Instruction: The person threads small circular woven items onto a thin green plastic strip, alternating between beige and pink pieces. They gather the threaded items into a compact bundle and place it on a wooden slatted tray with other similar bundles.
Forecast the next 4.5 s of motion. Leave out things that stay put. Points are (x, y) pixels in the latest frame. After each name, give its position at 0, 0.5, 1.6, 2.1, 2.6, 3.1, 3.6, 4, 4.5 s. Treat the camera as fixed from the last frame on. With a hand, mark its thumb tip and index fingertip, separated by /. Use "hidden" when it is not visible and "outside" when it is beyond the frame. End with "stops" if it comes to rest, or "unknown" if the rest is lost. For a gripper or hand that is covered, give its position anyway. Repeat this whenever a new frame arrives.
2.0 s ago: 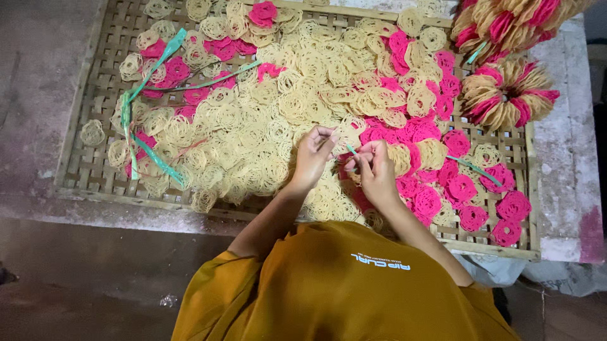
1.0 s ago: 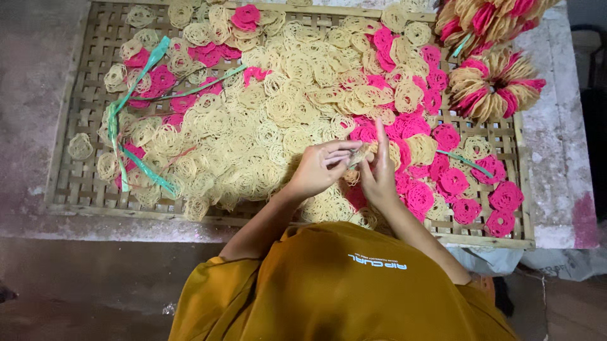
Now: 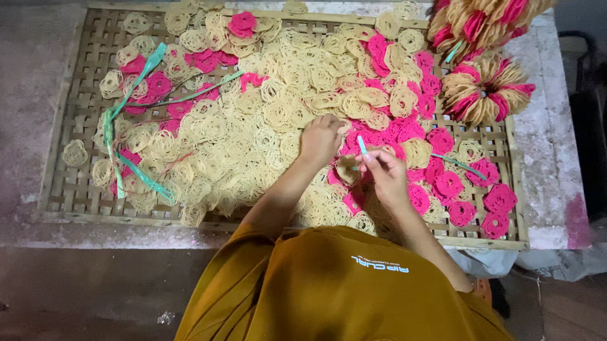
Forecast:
beige woven disc: hidden hidden (335, 136) (336, 138) (348, 146) (350, 156) hidden hidden hidden
beige woven disc: hidden hidden hidden hidden hidden hidden (326, 103) (339, 125) (340, 129)
left hand: (341, 134)/(343, 119) (328, 140)/(335, 130) (332, 138)/(340, 126) (326, 136)/(329, 128) (338, 149)/(348, 140) (352, 142)/(362, 135) (325, 99)/(330, 94) (329, 124)/(334, 117) (331, 127)/(338, 121)
right hand: (366, 157)/(358, 159) (351, 154)/(346, 157) (360, 152)/(352, 149) (349, 152)/(347, 152) (350, 153)/(350, 151) (359, 153)/(355, 150) (356, 154)/(350, 156) (348, 149)/(342, 150) (347, 150)/(341, 152)

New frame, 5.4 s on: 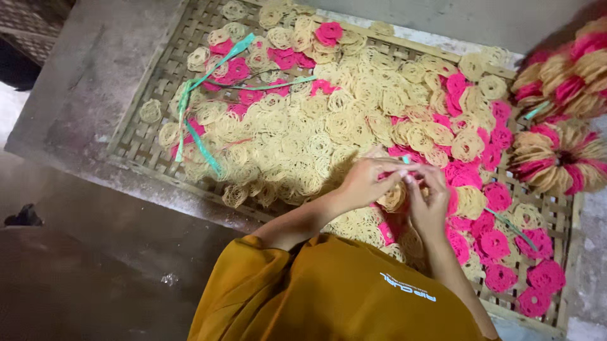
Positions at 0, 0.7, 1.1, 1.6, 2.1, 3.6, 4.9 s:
pink woven disc: hidden hidden (470, 82) (351, 124) (352, 131) (376, 160) (386, 183)
pink woven disc: hidden hidden (476, 75) (353, 117) (352, 123) stops
pink woven disc: hidden hidden (481, 88) (357, 135) (354, 141) (340, 135) (340, 135)
left hand: (405, 174)/(418, 166) (457, 96)/(456, 76) (470, 94)/(473, 64) (350, 143)/(351, 119) (353, 141)/(352, 127) (365, 162)/(373, 151) (377, 148)/(385, 132)
right hand: (414, 177)/(411, 169) (398, 190)/(390, 188) (400, 191)/(392, 188) (402, 188)/(394, 186) (385, 181)/(379, 180) (387, 177)/(385, 184) (400, 183)/(393, 180)

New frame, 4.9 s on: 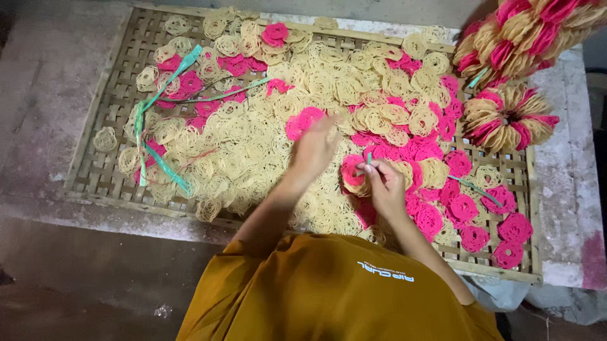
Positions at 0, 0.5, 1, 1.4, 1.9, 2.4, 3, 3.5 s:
pink woven disc: (311, 118) (315, 111) (342, 132) (346, 146) (348, 151) (349, 153) (358, 162) (354, 174)
left hand: (340, 138)/(344, 121) (308, 124)/(311, 107) (330, 137)/(333, 123) (335, 153)/(341, 139) (339, 157)/(347, 139) (342, 159)/(350, 140) (339, 162)/(357, 155) (352, 162)/(359, 156)

